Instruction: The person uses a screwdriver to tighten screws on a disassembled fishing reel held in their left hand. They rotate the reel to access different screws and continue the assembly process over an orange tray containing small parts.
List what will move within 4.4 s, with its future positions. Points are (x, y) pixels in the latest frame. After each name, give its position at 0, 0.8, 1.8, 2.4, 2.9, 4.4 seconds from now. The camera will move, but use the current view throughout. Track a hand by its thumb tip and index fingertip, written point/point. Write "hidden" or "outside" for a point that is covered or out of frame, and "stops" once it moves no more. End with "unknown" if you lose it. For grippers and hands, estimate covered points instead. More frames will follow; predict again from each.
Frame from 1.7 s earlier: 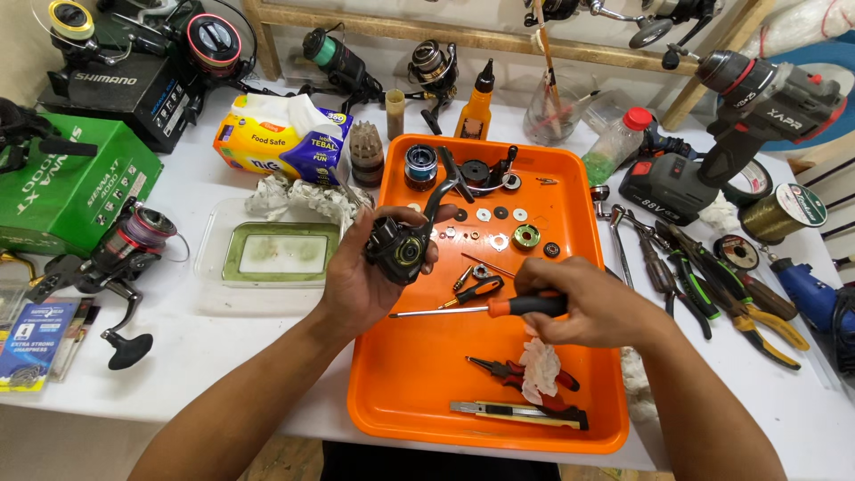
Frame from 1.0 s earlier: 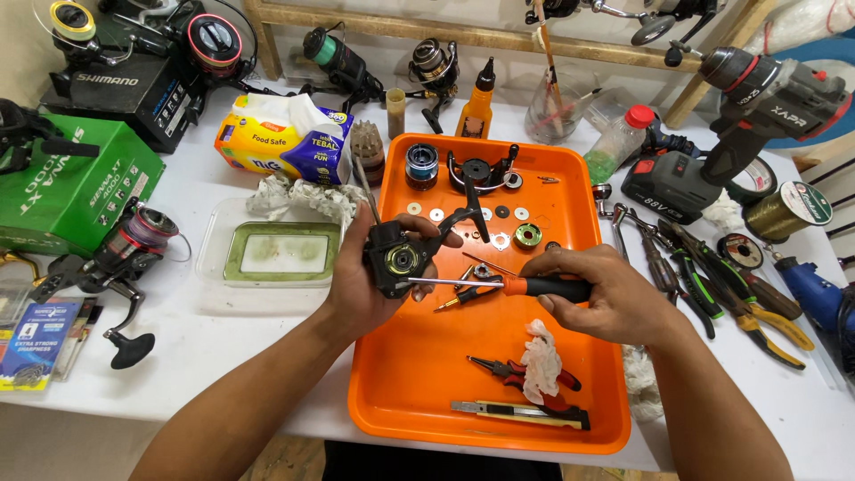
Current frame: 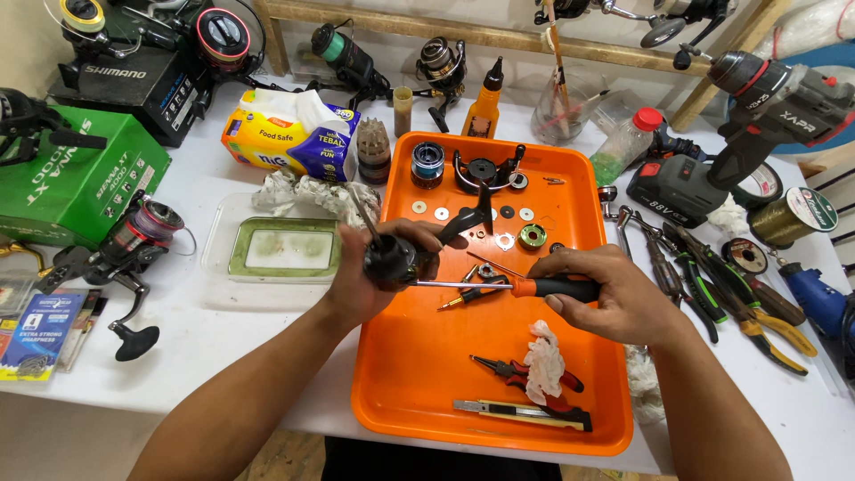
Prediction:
black fishing reel body: (393, 259) (394, 241) (402, 251) (406, 243) (406, 252) (396, 246)
long screwdriver with orange and black handle: (505, 286) (498, 281) (496, 277) (494, 291) (502, 281) (487, 291)
left hand: (335, 228)/(436, 249) (325, 197)/(412, 218) (342, 201)/(428, 241) (384, 209)/(426, 234) (370, 189)/(431, 247) (395, 209)/(419, 239)
right hand: (550, 296)/(526, 281) (539, 289)/(521, 274) (531, 293)/(515, 272) (536, 303)/(506, 288) (530, 308)/(513, 274) (524, 314)/(495, 280)

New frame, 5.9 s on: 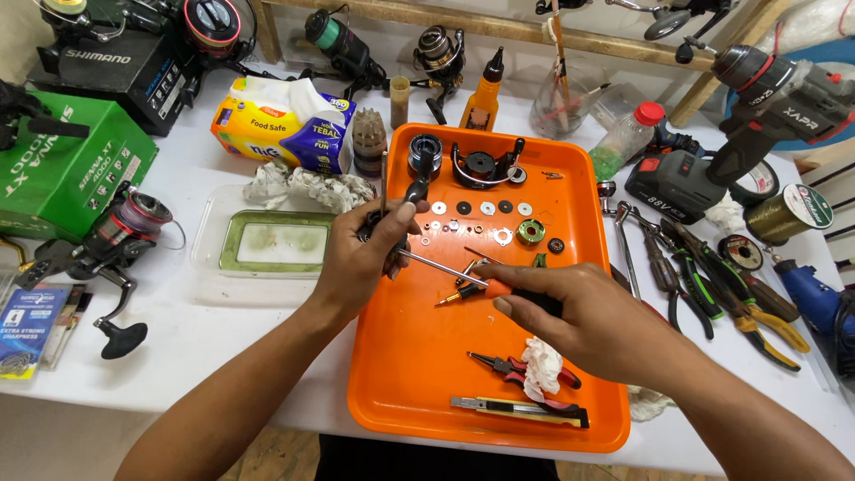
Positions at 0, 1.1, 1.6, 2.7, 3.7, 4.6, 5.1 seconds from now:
black fishing reel body: (386, 230) (387, 230) (372, 228) (386, 251) (383, 248) (360, 219) (361, 231)
long screwdriver with orange and black handle: (481, 283) (483, 285) (502, 266) (494, 292) (484, 284) (482, 267) (476, 274)
left hand: (407, 207)/(423, 224) (409, 215)/(416, 234) (369, 197)/(394, 213) (421, 260)/(427, 255) (418, 253)/(422, 253) (355, 230)/(385, 189) (373, 243)/(402, 206)
right hand: (503, 301)/(473, 266) (530, 278)/(473, 275) (531, 301)/(519, 256) (511, 314)/(483, 276) (523, 291)/(483, 274) (504, 306)/(501, 269) (497, 309)/(493, 273)

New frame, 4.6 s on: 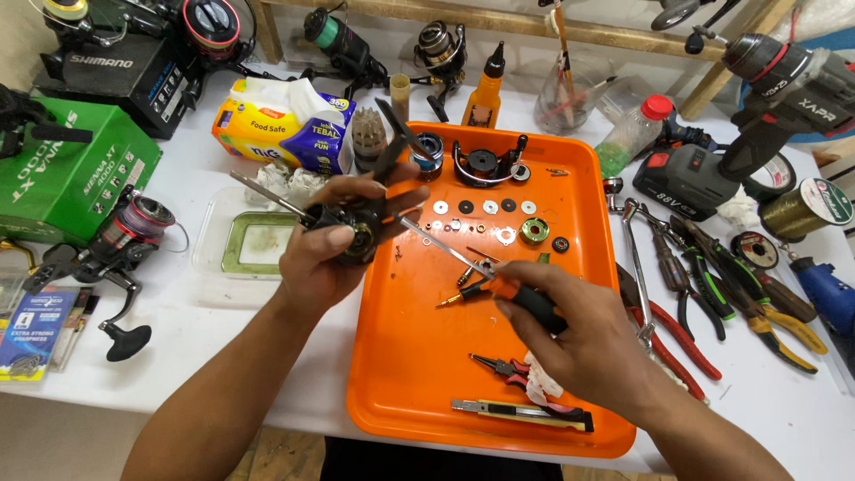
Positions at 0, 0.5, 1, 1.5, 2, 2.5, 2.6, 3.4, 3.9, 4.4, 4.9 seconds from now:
black fishing reel body: (354, 224) (354, 237) (370, 252) (371, 251) (361, 221) (368, 233) (369, 233) (387, 239) (372, 236) stops
long screwdriver with orange and black handle: (481, 271) (475, 279) (478, 291) (478, 282) (489, 265) (468, 295) (468, 295) (460, 319) (470, 305) (466, 308) (463, 309)
left hand: (349, 237)/(379, 194) (367, 249)/(397, 211) (400, 267)/(425, 216) (405, 265)/(436, 222) (361, 201)/(384, 186) (372, 204)/(387, 214) (376, 208)/(390, 215) (422, 243)/(419, 244) (392, 217)/(397, 224) (398, 225)/(402, 228) (406, 228)/(409, 233)
right hand: (504, 310)/(501, 272) (496, 314)/(492, 277) (498, 324)/(474, 274) (516, 299)/(474, 271) (523, 286)/(509, 265) (492, 313)/(472, 283) (492, 315)/(474, 285) (485, 337)/(460, 302) (499, 329)/(478, 297) (490, 330)/(460, 299) (479, 337)/(460, 306)

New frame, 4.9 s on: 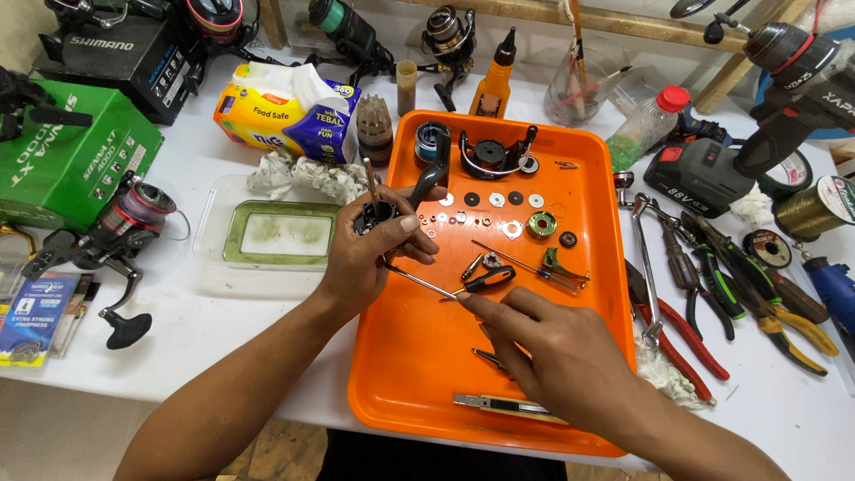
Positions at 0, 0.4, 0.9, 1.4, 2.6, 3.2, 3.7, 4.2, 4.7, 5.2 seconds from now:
long screwdriver with orange and black handle: (468, 303) (467, 309) (470, 308) (467, 304) (475, 307) (471, 308) (480, 298) (486, 296) (491, 289) (469, 334)
left hand: (411, 219)/(414, 224) (412, 223)/(410, 227) (421, 220)/(416, 225) (415, 219)/(413, 223) (419, 219)/(412, 221) (413, 218)/(407, 222) (419, 218)/(412, 222) (419, 219)/(414, 222) (406, 207)/(405, 209) (325, 196)/(406, 225)
right hand: (484, 332)/(465, 300) (483, 319)/(453, 305) (482, 340)/(458, 295) (481, 339)/(459, 300) (494, 345)/(473, 300) (467, 323)/(481, 328) (487, 316)/(498, 288) (490, 285)/(498, 299) (502, 281)/(516, 276) (496, 338)/(482, 319)

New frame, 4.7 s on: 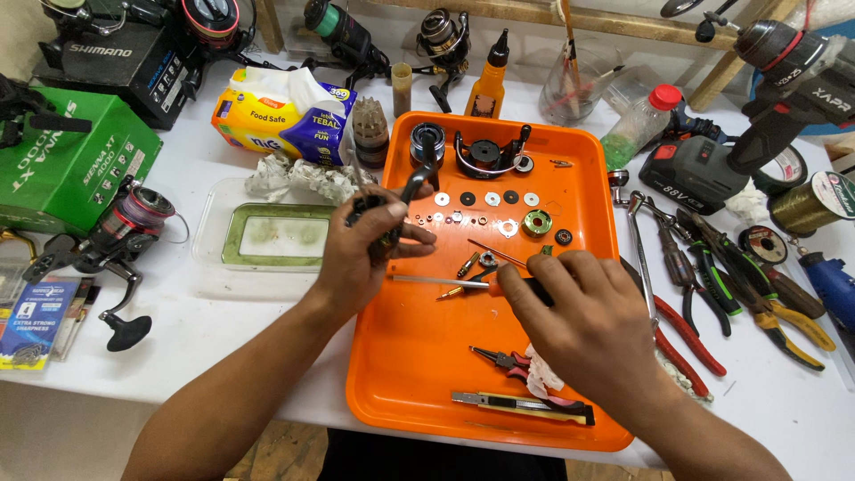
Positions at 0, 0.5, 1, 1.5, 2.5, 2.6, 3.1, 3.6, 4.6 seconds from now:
black fishing reel body: (379, 223) (378, 240) (391, 249) (400, 252) (425, 263) (419, 261) (422, 263) (422, 267) (428, 270)
long screwdriver with orange and black handle: (484, 286) (466, 332) (467, 340) stops
small black screwdriver with gold collar: (472, 283) (472, 283) (473, 285) (524, 279) (504, 283) (503, 283) (499, 287) (495, 290) (509, 290)
left hand: (401, 207)/(401, 209) (321, 197)/(402, 225) (315, 198)/(424, 228) (334, 223)/(434, 213) (442, 289)/(450, 248) (436, 287)/(444, 248) (444, 293)/(444, 256) (452, 286)/(450, 265) (462, 292)/(457, 263)
right hand: (497, 279)/(510, 273) (493, 337)/(480, 318) (496, 293)/(485, 272) (544, 296)/(533, 271) (506, 294)/(494, 257) (508, 294)/(496, 258) (498, 299)/(490, 261) (490, 301)/(479, 270) (502, 296)/(483, 255)

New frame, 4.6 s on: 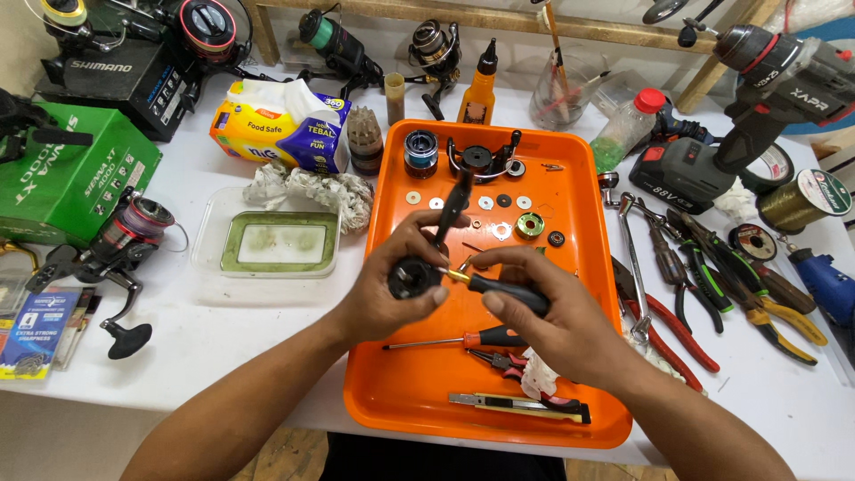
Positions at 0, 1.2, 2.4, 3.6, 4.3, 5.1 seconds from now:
left hand: (452, 293)/(446, 265) (447, 287)/(442, 264) (454, 297)/(450, 279) (418, 281)/(434, 223) (422, 292)/(436, 227) (445, 309)/(456, 260)
right hand: (492, 297)/(473, 257) (489, 301)/(471, 266) (492, 307)/(477, 268) (494, 293)/(486, 256) (485, 301)/(479, 273) (477, 304)/(456, 276)

